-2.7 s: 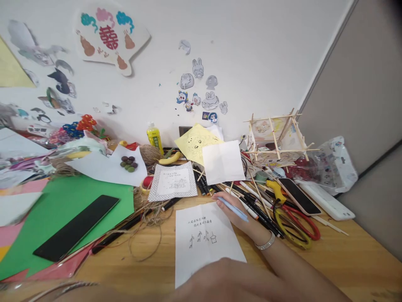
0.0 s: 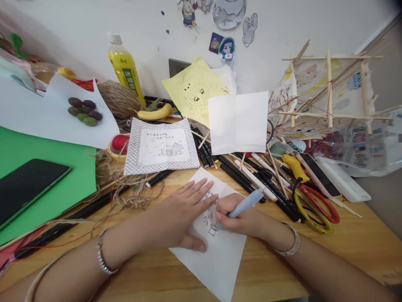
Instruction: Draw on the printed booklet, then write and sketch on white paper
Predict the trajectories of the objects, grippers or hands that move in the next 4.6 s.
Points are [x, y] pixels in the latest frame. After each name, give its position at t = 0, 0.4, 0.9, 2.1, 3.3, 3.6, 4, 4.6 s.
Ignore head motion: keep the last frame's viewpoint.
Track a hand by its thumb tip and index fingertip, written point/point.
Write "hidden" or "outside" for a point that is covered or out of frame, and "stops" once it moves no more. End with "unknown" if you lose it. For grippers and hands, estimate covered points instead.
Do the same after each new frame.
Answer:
white paper with writing and sketches: [208, 227] [204, 224] [205, 223] [197, 218] [212, 181] [211, 179] [205, 199] [206, 203]
light blue pen: [242, 206] [249, 201] [245, 204] [275, 174] [272, 174] [272, 172] [265, 167] [262, 178]
left hand: [201, 252]/[215, 198] [202, 244]/[209, 194] [201, 242]/[207, 193] [193, 199]/[190, 190] [194, 168]/[190, 157] [193, 166]/[186, 165] [162, 135]/[194, 156] [188, 184]/[194, 176]
right hand: [214, 216]/[234, 221] [219, 206]/[234, 216] [218, 210]/[235, 214] [251, 163]/[254, 177] [239, 165]/[241, 161] [241, 162]/[242, 159] [234, 175]/[236, 169] [232, 176]/[234, 166]

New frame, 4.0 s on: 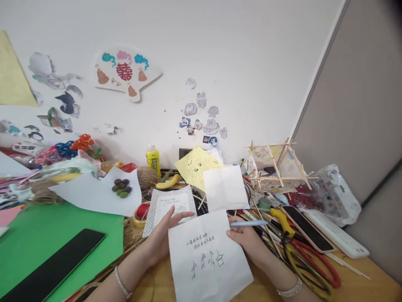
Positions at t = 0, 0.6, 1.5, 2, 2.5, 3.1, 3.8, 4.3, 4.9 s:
white paper with writing and sketches: [207, 259] [208, 266] [196, 290] [192, 295] [190, 298] outside stops
light blue pen: [248, 223] [250, 234] [249, 243] [243, 262] [244, 276] [247, 289] [248, 285] [247, 277] [244, 273]
left hand: [178, 205]/[196, 217] [192, 243]/[197, 236] [200, 270]/[210, 248] outside/[217, 256] outside/[220, 260] stops
right hand: [226, 232]/[229, 227] [227, 234]/[228, 224] [229, 231]/[223, 229] [216, 269]/[222, 271] [215, 282]/[232, 292] [215, 292]/outside [217, 285]/[229, 300] [218, 276]/[232, 288] [219, 272]/[231, 280]

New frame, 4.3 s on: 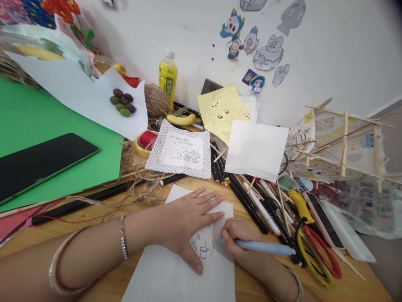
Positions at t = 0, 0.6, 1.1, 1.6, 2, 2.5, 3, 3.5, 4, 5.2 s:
light blue pen: [259, 247] [257, 243] [257, 241] [258, 241] [255, 235] [253, 237] [255, 239] [254, 238] [258, 235] [254, 233]
right hand: [221, 231]/[236, 248] [224, 228]/[239, 242] [226, 225]/[235, 241] [229, 222]/[233, 239] [224, 224]/[232, 241] [222, 226]/[232, 242] [224, 224]/[232, 240] [223, 224]/[230, 240] [227, 224]/[230, 240] [222, 228]/[232, 242]

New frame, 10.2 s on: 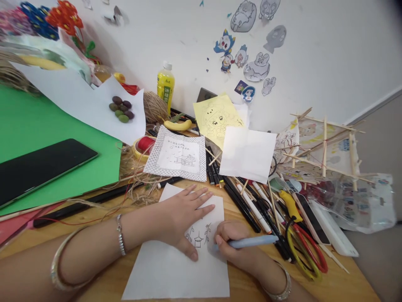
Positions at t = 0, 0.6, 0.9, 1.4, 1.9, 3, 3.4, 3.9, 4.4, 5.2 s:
white paper with writing and sketches: [183, 237] [184, 237] [183, 237] [183, 237] [185, 236] [196, 220] stops
light blue pen: [247, 242] [244, 240] [245, 239] [244, 239] [270, 214] [264, 218] [254, 211] [248, 216] stops
left hand: [197, 263]/[214, 206] [198, 263]/[214, 206] [198, 264]/[214, 206] [198, 263]/[214, 206] [201, 211]/[207, 198] [190, 186]/[191, 185] [206, 235]/[218, 219] [203, 241]/[218, 230] stops
right hand: [214, 235]/[231, 247] [211, 236]/[229, 248] [213, 234]/[230, 247] [213, 235]/[231, 247] [246, 197]/[247, 209] [239, 200]/[235, 202] [229, 205]/[232, 217] [225, 210]/[233, 226] [225, 210]/[233, 224] [227, 209]/[236, 223]

